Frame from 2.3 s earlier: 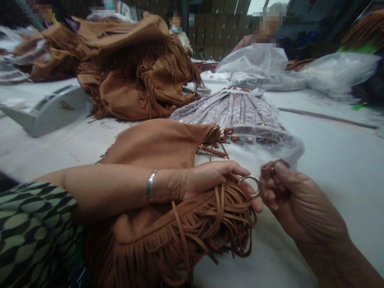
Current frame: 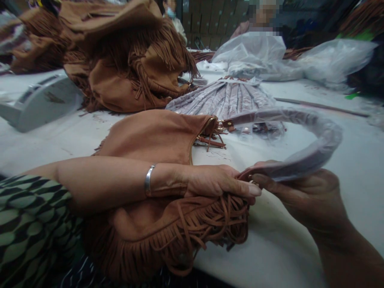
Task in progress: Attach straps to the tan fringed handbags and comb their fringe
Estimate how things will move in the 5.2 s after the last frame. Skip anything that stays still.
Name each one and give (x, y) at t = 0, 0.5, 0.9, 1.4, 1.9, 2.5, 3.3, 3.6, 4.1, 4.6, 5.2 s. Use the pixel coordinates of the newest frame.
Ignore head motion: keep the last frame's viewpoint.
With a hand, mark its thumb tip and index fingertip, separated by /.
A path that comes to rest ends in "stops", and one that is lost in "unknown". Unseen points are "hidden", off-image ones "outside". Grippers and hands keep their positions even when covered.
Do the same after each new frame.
plastic-wrapped strap: (330, 130) (334, 133) (347, 136) (349, 134) (349, 135) (316, 125) (313, 132) (313, 131) (321, 127) (342, 133) (331, 134)
left hand: (272, 193)/(253, 201) (276, 196)/(249, 201) (284, 194)/(252, 201) (260, 164)/(251, 203) (269, 176)/(254, 204) (246, 192)/(238, 199) (247, 176)/(254, 198) (257, 185)/(258, 203) (258, 193)/(257, 210) (260, 201)/(255, 206) (257, 195)/(242, 195)
right hand: (256, 176)/(259, 171) (264, 176)/(267, 168) (266, 180)/(271, 169) (270, 179)/(273, 172) (269, 180)/(272, 174) (257, 174)/(254, 175) (264, 159)/(262, 166) (262, 160)/(262, 167) (259, 170)/(255, 175) (267, 183)/(268, 181) (260, 171)/(261, 173)

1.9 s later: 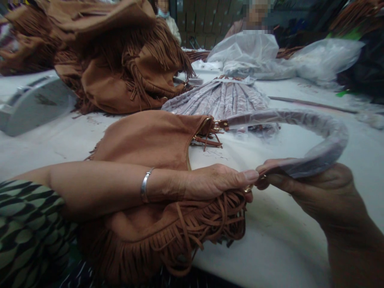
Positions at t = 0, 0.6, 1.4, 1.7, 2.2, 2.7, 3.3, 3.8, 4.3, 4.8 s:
plastic-wrapped strap: (337, 132) (307, 123) (304, 130) (304, 129) (311, 125) (331, 130) (321, 132) (338, 136) (319, 136) (283, 143)
left hand: (263, 174)/(250, 201) (242, 190)/(235, 198) (243, 175)/(250, 196) (253, 183)/(254, 201) (253, 191)/(253, 208) (256, 198)/(251, 204) (252, 193)/(238, 193) (250, 177)/(246, 200) (248, 174)/(247, 195) (255, 182)/(244, 202)
right hand: (264, 178)/(267, 172) (252, 173)/(249, 174) (258, 158)/(257, 164) (256, 158)/(257, 165) (254, 169)/(251, 173) (262, 181)/(263, 179) (255, 169)/(256, 171) (263, 176)/(267, 171) (262, 172)/(260, 170) (280, 186)/(278, 165)

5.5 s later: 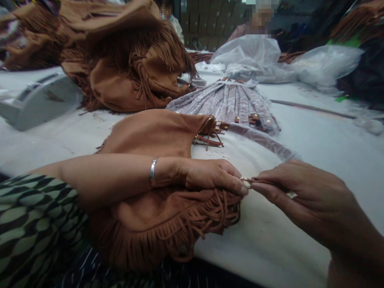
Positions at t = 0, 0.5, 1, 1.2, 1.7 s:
plastic-wrapped strap: (291, 158) (262, 170) (284, 172) (285, 171) (265, 175)
left hand: (254, 192)/(235, 193) (258, 191)/(235, 193) (253, 189)/(246, 203) (248, 188)/(247, 199) (253, 178)/(247, 202)
right hand: (255, 185)/(252, 185) (247, 186)/(254, 202) (253, 199)/(256, 195) (256, 194)/(251, 195) (254, 196)/(253, 207)

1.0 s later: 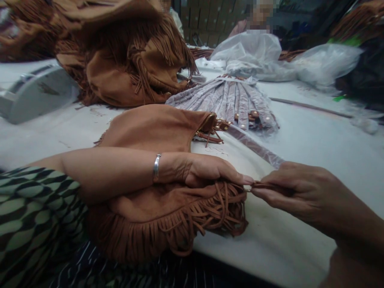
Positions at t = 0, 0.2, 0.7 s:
plastic-wrapped strap: (285, 166) (286, 165) (266, 170)
left hand: (254, 184)/(247, 197) (248, 183)/(247, 193) (254, 172)/(248, 196)
right hand: (254, 193)/(257, 190) (257, 188)/(252, 190) (254, 190)/(253, 202)

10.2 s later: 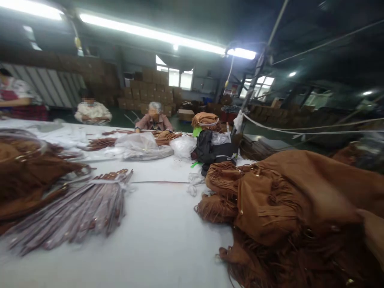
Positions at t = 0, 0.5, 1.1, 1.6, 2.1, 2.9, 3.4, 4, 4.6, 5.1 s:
tan fringed handbag: hidden hidden (133, 254) (136, 250) (143, 248) (64, 257) (154, 252) (168, 237) (151, 268) outside
green wide-tooth comb: hidden hidden outside (183, 258) (165, 222) (173, 242) (199, 273) (202, 243) (187, 254) (175, 263)

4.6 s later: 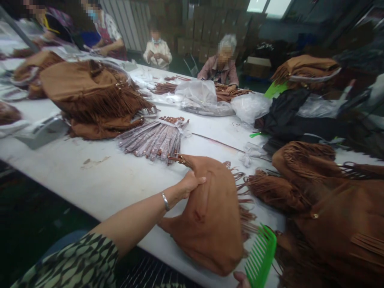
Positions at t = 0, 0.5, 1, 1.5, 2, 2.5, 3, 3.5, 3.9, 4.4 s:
tan fringed handbag: (210, 212) (172, 222) (176, 214) (180, 215) (177, 210) (178, 211) (178, 210) (177, 207) (178, 210) (178, 215)
green wide-tooth comb: (241, 219) (225, 217) (209, 183) (197, 168) (191, 171) (203, 160) (177, 172) (199, 153) (212, 154) (207, 175)
left hand: (211, 179)/(208, 177) (172, 198)/(169, 191) (185, 197)/(183, 184) (185, 196)/(179, 182) (185, 180)/(178, 171) stops

